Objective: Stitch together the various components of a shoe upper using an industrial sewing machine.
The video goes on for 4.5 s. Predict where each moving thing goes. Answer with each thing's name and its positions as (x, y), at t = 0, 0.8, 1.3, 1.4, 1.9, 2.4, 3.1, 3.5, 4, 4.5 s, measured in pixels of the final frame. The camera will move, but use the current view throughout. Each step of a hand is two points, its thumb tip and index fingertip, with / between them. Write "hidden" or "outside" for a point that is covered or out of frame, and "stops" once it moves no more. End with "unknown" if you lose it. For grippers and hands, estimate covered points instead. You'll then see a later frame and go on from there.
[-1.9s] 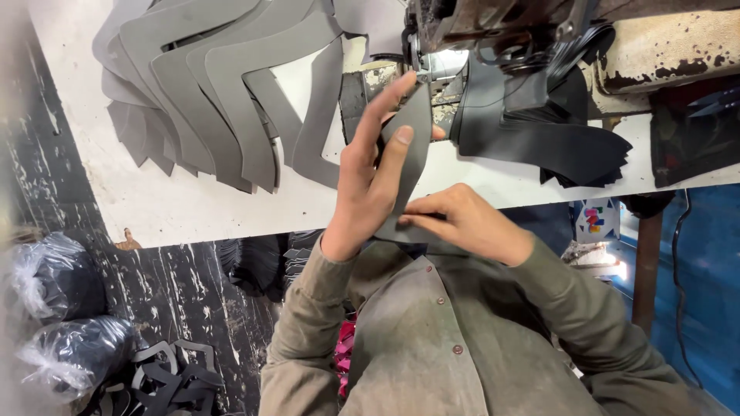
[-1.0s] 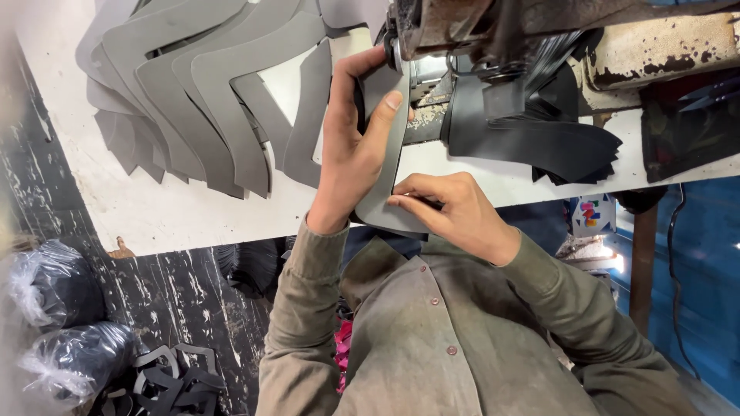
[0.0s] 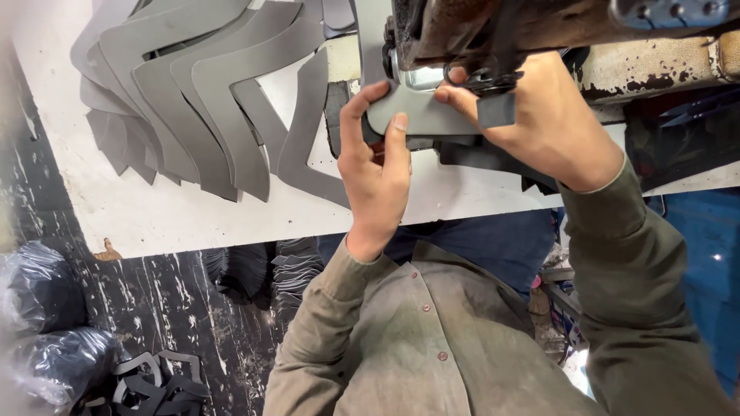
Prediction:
grey L-shaped piece with black backing: (399, 106) (393, 97) (371, 80) (367, 73) (343, 50) (343, 50) (343, 50) (343, 50) (343, 50) hidden
grey L-shaped foam piece: (299, 139) (299, 139) (299, 139) (299, 139) (299, 139) (303, 155) (384, 204) (385, 182) (383, 160) (388, 136)
black L-shaped leather piece: (474, 137) (474, 137) (474, 137) (474, 137) (472, 134) (422, 164) (400, 219) (355, 136) (352, 124) (365, 174)
left hand: (400, 120)/(381, 88) (385, 126)/(380, 82) (384, 96)/(378, 68) (380, 85)/(377, 63) (354, 96)/(322, 54) (292, 192)/(288, 182) (367, 165)/(380, 124) (380, 132)/(383, 99) (389, 114)/(374, 70) (399, 158)/(376, 121)
right hand: (446, 99)/(451, 85) (414, 127)/(410, 133) (413, 107)/(406, 109) (412, 108)/(403, 109) (482, 132)/(506, 125) (437, 170)/(431, 165) (398, 244)/(392, 238) (382, 228)/(380, 224) (402, 197)/(395, 194) (415, 136)/(415, 126)

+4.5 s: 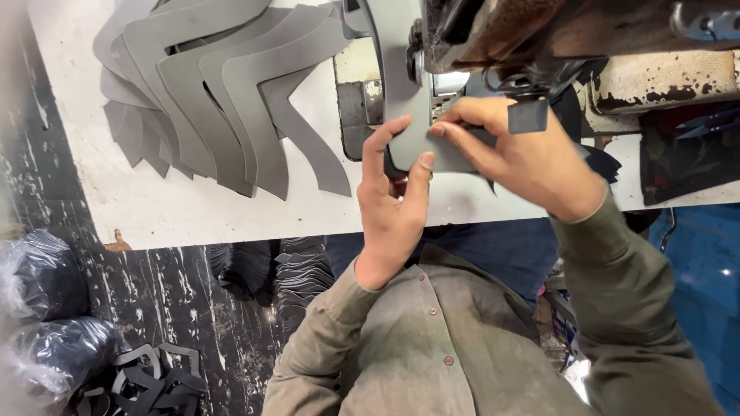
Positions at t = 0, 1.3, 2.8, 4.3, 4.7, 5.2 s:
grey L-shaped foam piece: (410, 133) (401, 99) hidden (373, 47) stops
black L-shaped leather piece: (393, 168) (377, 124) hidden (376, 72) stops
grey L-shaped foam piece: (240, 75) (240, 75) (240, 75) (303, 213) (379, 223) (393, 181)
black L-shaped leather piece: (590, 159) (590, 159) (453, 176) (351, 189) (346, 244) (369, 147)
left hand: (427, 154)/(406, 115) (402, 133)/(399, 98) (278, 219)/(246, 205) (267, 207)/(275, 200) (338, 170)/(367, 154) (398, 135)/(399, 100)
right hand: (446, 132)/(446, 122) (434, 127)/(425, 129) (469, 150)/(471, 150) (385, 197)/(386, 191) (397, 246)/(401, 241) (386, 225)/(382, 224)

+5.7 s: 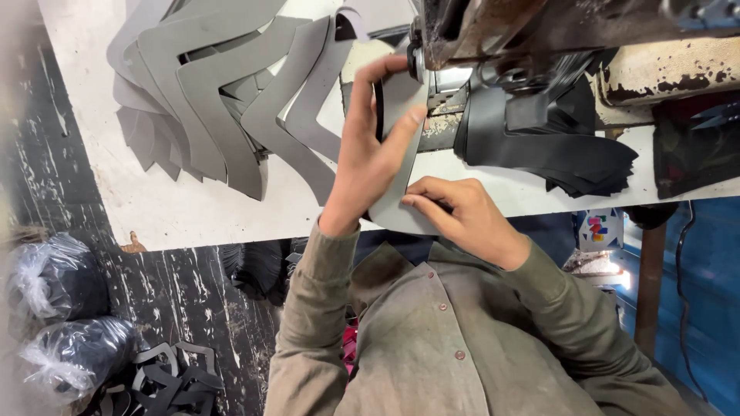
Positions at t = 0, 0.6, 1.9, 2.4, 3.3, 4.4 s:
grey L-shaped foam piece: (399, 162) (408, 129) (401, 108) (394, 70) (380, 43) (380, 43)
black L-shaped leather piece: (379, 116) (387, 164) (369, 125) (375, 84) (365, 58) (365, 58)
grey L-shaped foam piece: (199, 81) (199, 81) (199, 81) (199, 81) (253, 165) (406, 179)
black L-shaped leather piece: (488, 141) (488, 141) (488, 141) (488, 141) (454, 138) (384, 142)
left hand: (416, 106)/(402, 72) (418, 148)/(399, 110) (394, 132)/(390, 90) (403, 84)/(396, 59) (259, 159)/(249, 146) (403, 135)/(407, 104)
right hand: (411, 201)/(408, 198) (434, 136)/(436, 127) (424, 134)/(418, 138) (429, 105)/(424, 108) (464, 154)/(465, 146) (404, 228)/(400, 222)

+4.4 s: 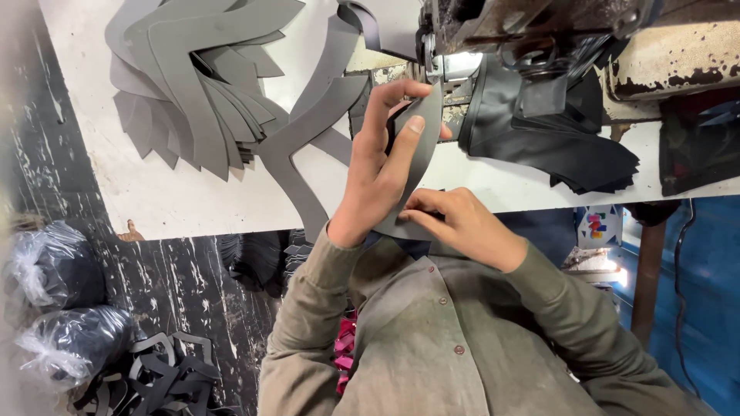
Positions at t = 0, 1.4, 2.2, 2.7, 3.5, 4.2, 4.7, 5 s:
grey L-shaped foam piece: (414, 168) (419, 116) (443, 70) (420, 71) (436, 6) (379, 41) stops
black L-shaped leather piece: (391, 129) (397, 164) (430, 163) (380, 115) hidden hidden (358, 26) (358, 26)
grey L-shaped foam piece: (275, 150) (275, 150) (275, 150) (275, 150) (275, 150) (281, 181) (395, 208) (411, 183)
black L-shaped leather piece: (495, 133) (495, 133) (495, 133) (495, 133) (495, 133) (448, 153) (368, 214) (383, 158)
left hand: (414, 120)/(419, 88) (433, 150)/(410, 109) (411, 57)/(411, 23) (403, 117)/(402, 77) (412, 27)/(411, 6) (279, 165)/(281, 160) (361, 152)/(387, 136) (409, 136)/(419, 100)
right hand: (410, 217)/(406, 212) (449, 125)/(448, 119) (444, 116)/(441, 120) (436, 118)/(427, 124) (472, 113)/(487, 100) (465, 156)/(463, 157) (422, 228)/(415, 218) (417, 228)/(410, 219)

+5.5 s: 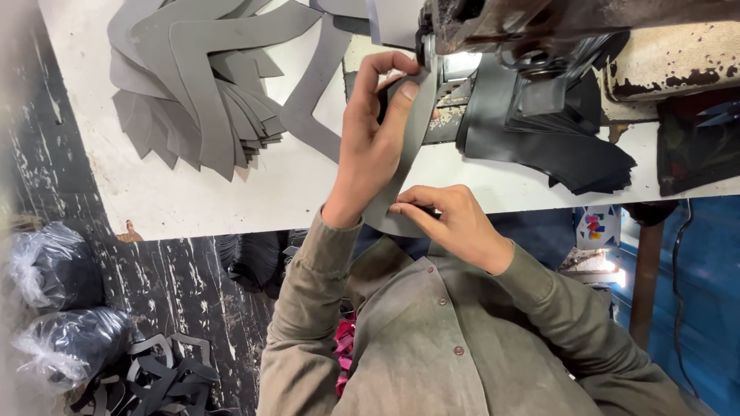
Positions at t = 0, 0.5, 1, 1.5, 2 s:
grey L-shaped foam piece: (399, 168) (412, 148) (417, 111) (441, 80) (421, 84)
black L-shaped leather piece: (384, 104) (390, 96) (399, 149) (460, 149) (389, 106)
left hand: (412, 88)/(414, 67) (424, 83)/(411, 53) (434, 141)/(413, 106) (416, 57)/(416, 28) (411, 117)/(408, 70)
right hand: (402, 208)/(397, 205) (432, 174)/(425, 171) (455, 109)/(456, 98) (456, 113)/(458, 113) (437, 113)/(433, 117)

